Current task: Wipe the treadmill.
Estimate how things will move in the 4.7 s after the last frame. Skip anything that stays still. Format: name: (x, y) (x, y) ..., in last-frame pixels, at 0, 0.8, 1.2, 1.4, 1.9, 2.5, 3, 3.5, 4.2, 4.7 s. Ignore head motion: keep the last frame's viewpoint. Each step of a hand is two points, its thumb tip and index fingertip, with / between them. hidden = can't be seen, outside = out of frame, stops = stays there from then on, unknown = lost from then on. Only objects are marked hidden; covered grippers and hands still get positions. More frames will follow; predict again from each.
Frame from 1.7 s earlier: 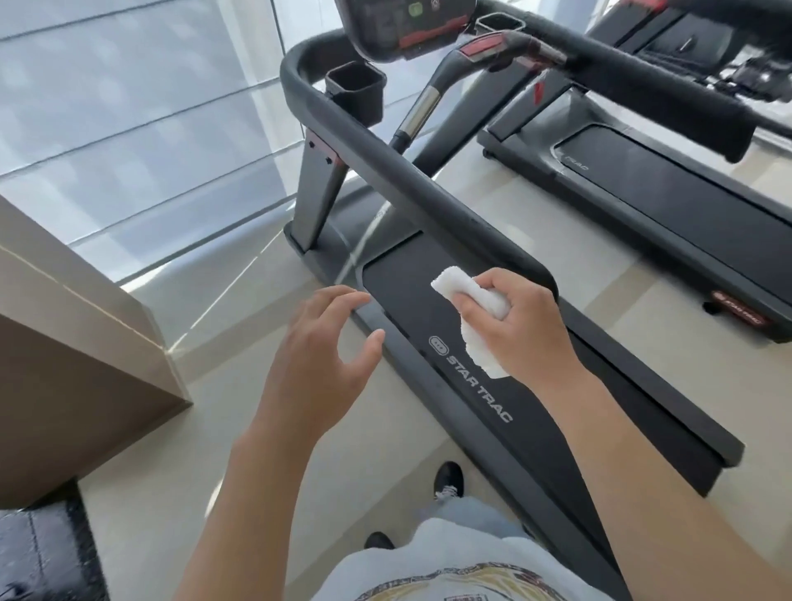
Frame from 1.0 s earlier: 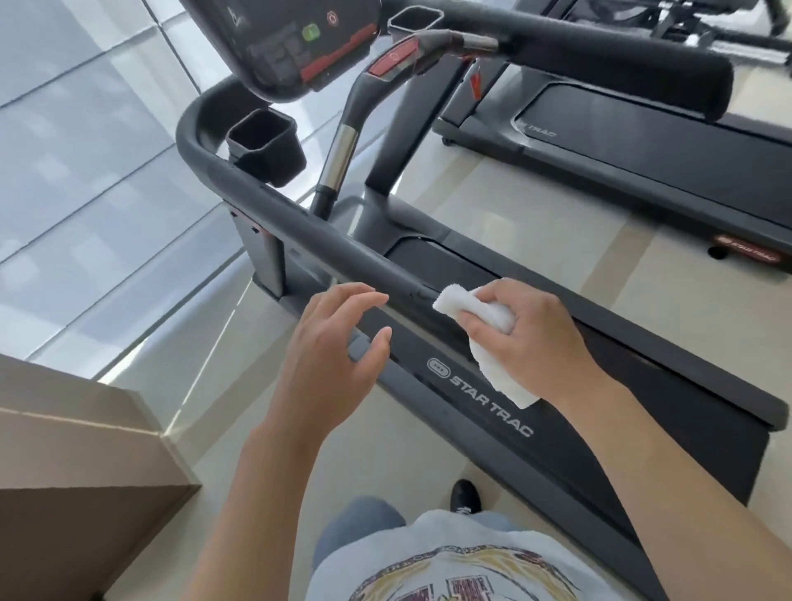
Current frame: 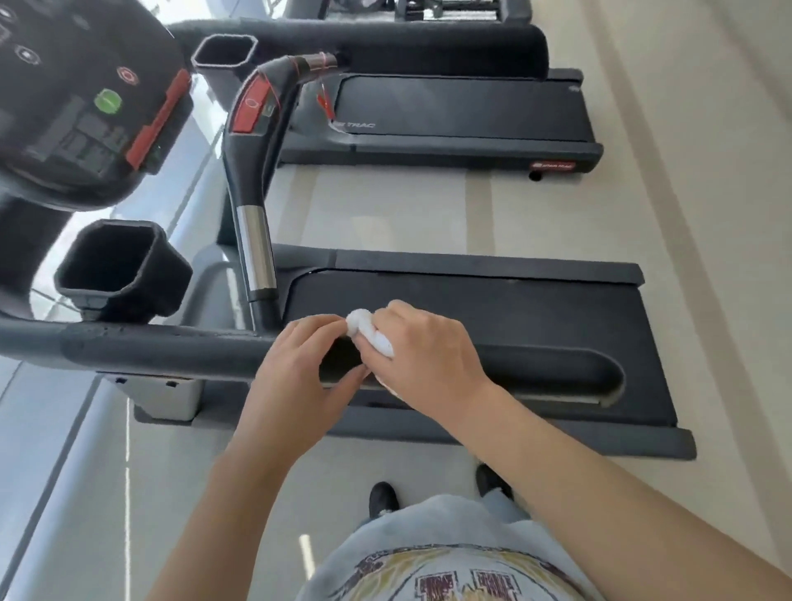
white cleaning cloth: (372, 336) (475, 354) (622, 368) (612, 361) (598, 360) (587, 328) (552, 364) (616, 373) (588, 348) (411, 331)
left hand: (360, 371)/(351, 330) (444, 340)/(446, 348) (514, 325)/(496, 357) (510, 324)/(494, 357) (500, 328)/(492, 356) (517, 332)/(507, 361) (494, 366)/(511, 368) (481, 365)/(502, 344) (481, 342)/(483, 346) (401, 368)/(401, 342)
right hand: (369, 332)/(389, 346) (459, 311)/(494, 343) (610, 336)/(656, 367) (599, 327)/(630, 353) (582, 329)/(611, 350) (588, 325)/(608, 350) (546, 366)/(550, 381) (657, 363)/(642, 393) (598, 335)/(610, 365) (409, 332)/(413, 337)

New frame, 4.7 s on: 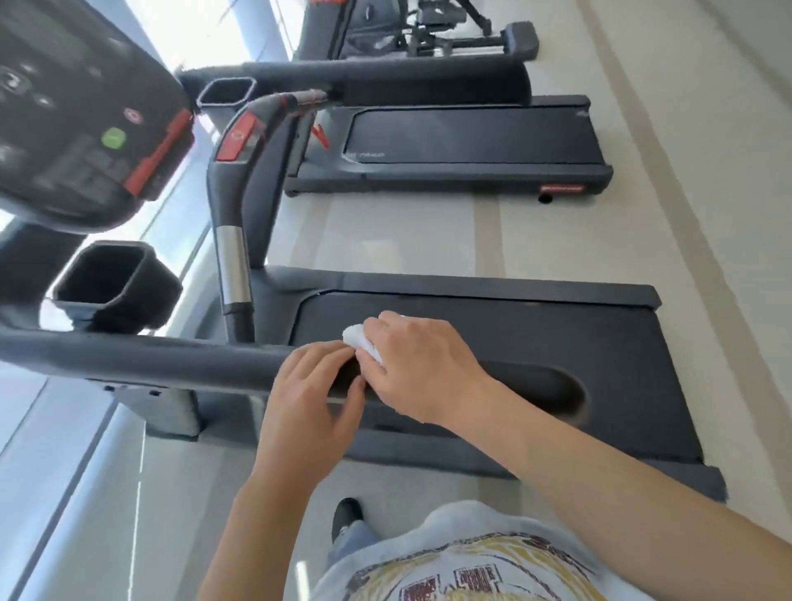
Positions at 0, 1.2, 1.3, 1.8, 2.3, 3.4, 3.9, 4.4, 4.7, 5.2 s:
white cleaning cloth: (364, 343) (212, 352) (240, 355) (27, 327) (58, 349) (500, 378) (437, 369) (456, 374) (486, 378) (558, 380)
left hand: (356, 380)/(358, 354) (131, 382)/(140, 361) (121, 386)/(133, 364) (21, 400)/(21, 364) (17, 409)/(26, 378) (386, 346)/(391, 357) (357, 342)/(363, 361) (360, 345)/(367, 359) (408, 340)/(396, 365) (512, 363)/(483, 383)
right hand: (361, 344)/(367, 349) (199, 343)/(226, 352) (228, 344)/(254, 354) (24, 343)/(38, 331) (55, 355)/(63, 343) (488, 340)/(520, 361) (404, 340)/(444, 350) (443, 344)/(464, 364) (471, 335)/(497, 367) (570, 344)/(583, 384)

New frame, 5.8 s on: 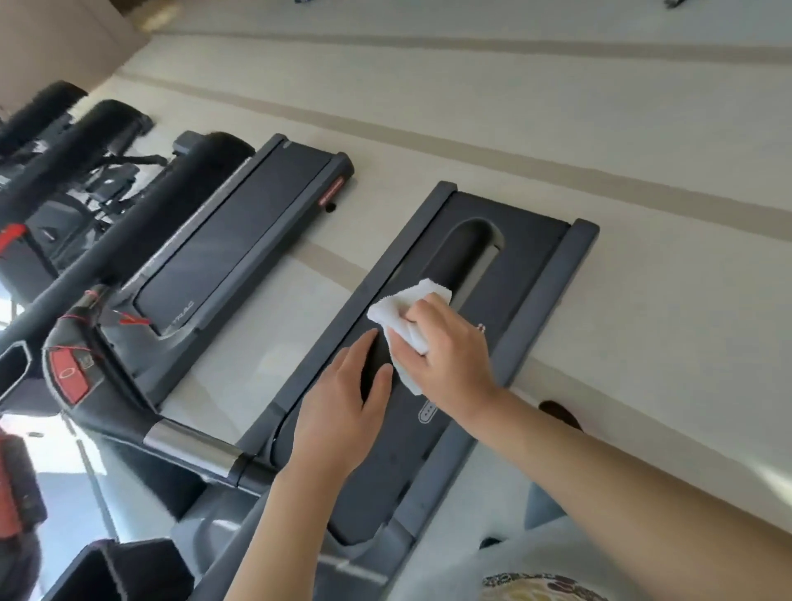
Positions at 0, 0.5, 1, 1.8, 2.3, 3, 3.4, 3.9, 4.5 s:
white cleaning cloth: (401, 325) (466, 263) (477, 265) (422, 328) (255, 477) outside outside (262, 576) outside
left hand: (384, 365)/(374, 327) (392, 359)/(382, 327) (392, 360)/(382, 328) (375, 386)/(361, 350) (279, 556)/(254, 521) outside outside outside outside
right hand: (398, 322)/(420, 330) (473, 244)/(479, 249) (493, 254)/(493, 271) (418, 310)/(430, 314) (252, 466)/(283, 473) outside outside (285, 547)/(270, 569) outside

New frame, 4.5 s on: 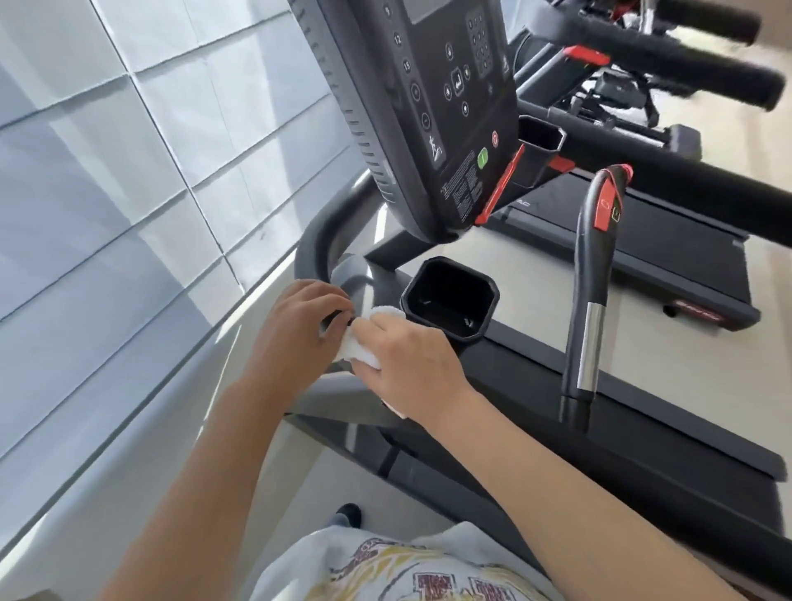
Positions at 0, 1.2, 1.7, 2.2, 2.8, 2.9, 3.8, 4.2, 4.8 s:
white cleaning cloth: (365, 346) (575, 425) (677, 495) (575, 436) (487, 379) (462, 361) (430, 268) (441, 308) (421, 284)
left hand: (345, 313)/(351, 311) (555, 407)/(527, 419) (545, 393)/(509, 413) (520, 375)/(502, 396) (453, 365)/(462, 366) (432, 353)/(442, 356) (372, 294)/(362, 308) stops
right hand: (355, 356)/(366, 337) (588, 399)/(595, 432) (670, 447)/(703, 489) (558, 387)/(591, 421) (481, 379)/(495, 388) (457, 359)/(473, 371) (428, 244)/(443, 256) (441, 303)/(446, 323) (416, 263)/(427, 277)

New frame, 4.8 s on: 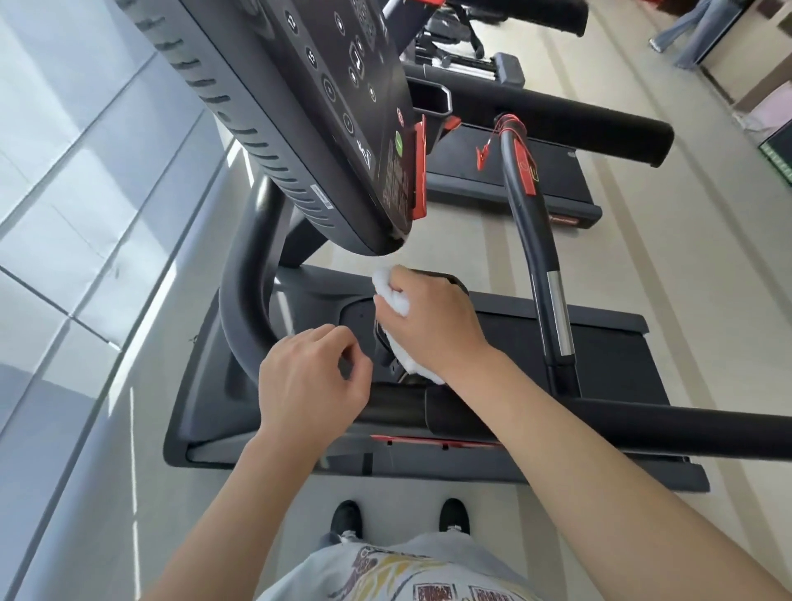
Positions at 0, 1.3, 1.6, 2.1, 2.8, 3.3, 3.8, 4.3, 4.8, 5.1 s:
white cleaning cloth: (396, 316) (532, 271) (523, 184) (563, 346) (548, 221) (554, 228) (579, 339) (540, 279) (550, 333) (538, 312)
left hand: (346, 349)/(346, 367) (488, 328)/(489, 313) (515, 343)/(517, 330) (568, 364)/(564, 383) (564, 364)/(564, 381) (561, 366)/(563, 391) (568, 369)/(564, 390) (563, 370)/(564, 393) (578, 384)/(575, 408) (565, 404)/(565, 404)
right hand: (383, 294)/(400, 305) (531, 272)/(534, 257) (521, 169)/(518, 175) (560, 339)/(566, 342) (550, 215)/(552, 212) (561, 205)/(556, 211) (574, 321)/(573, 324) (540, 275)/(542, 261) (545, 332)/(546, 315) (533, 294)/(531, 287)

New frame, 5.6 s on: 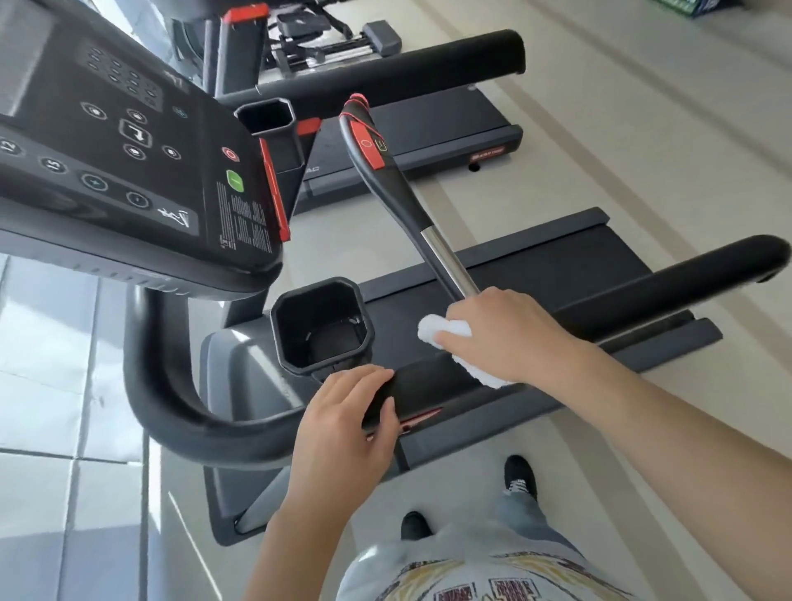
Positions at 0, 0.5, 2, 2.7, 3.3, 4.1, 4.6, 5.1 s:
white cleaning cloth: (458, 344) (387, 369) outside (770, 259) outside outside outside outside
left hand: (387, 403)/(389, 375) (364, 418)/(367, 393) (761, 267)/(760, 236) (778, 264)/(770, 233) outside outside outside outside
right hand: (439, 325)/(471, 346) (386, 365)/(411, 375) outside (770, 245)/outside outside outside outside outside

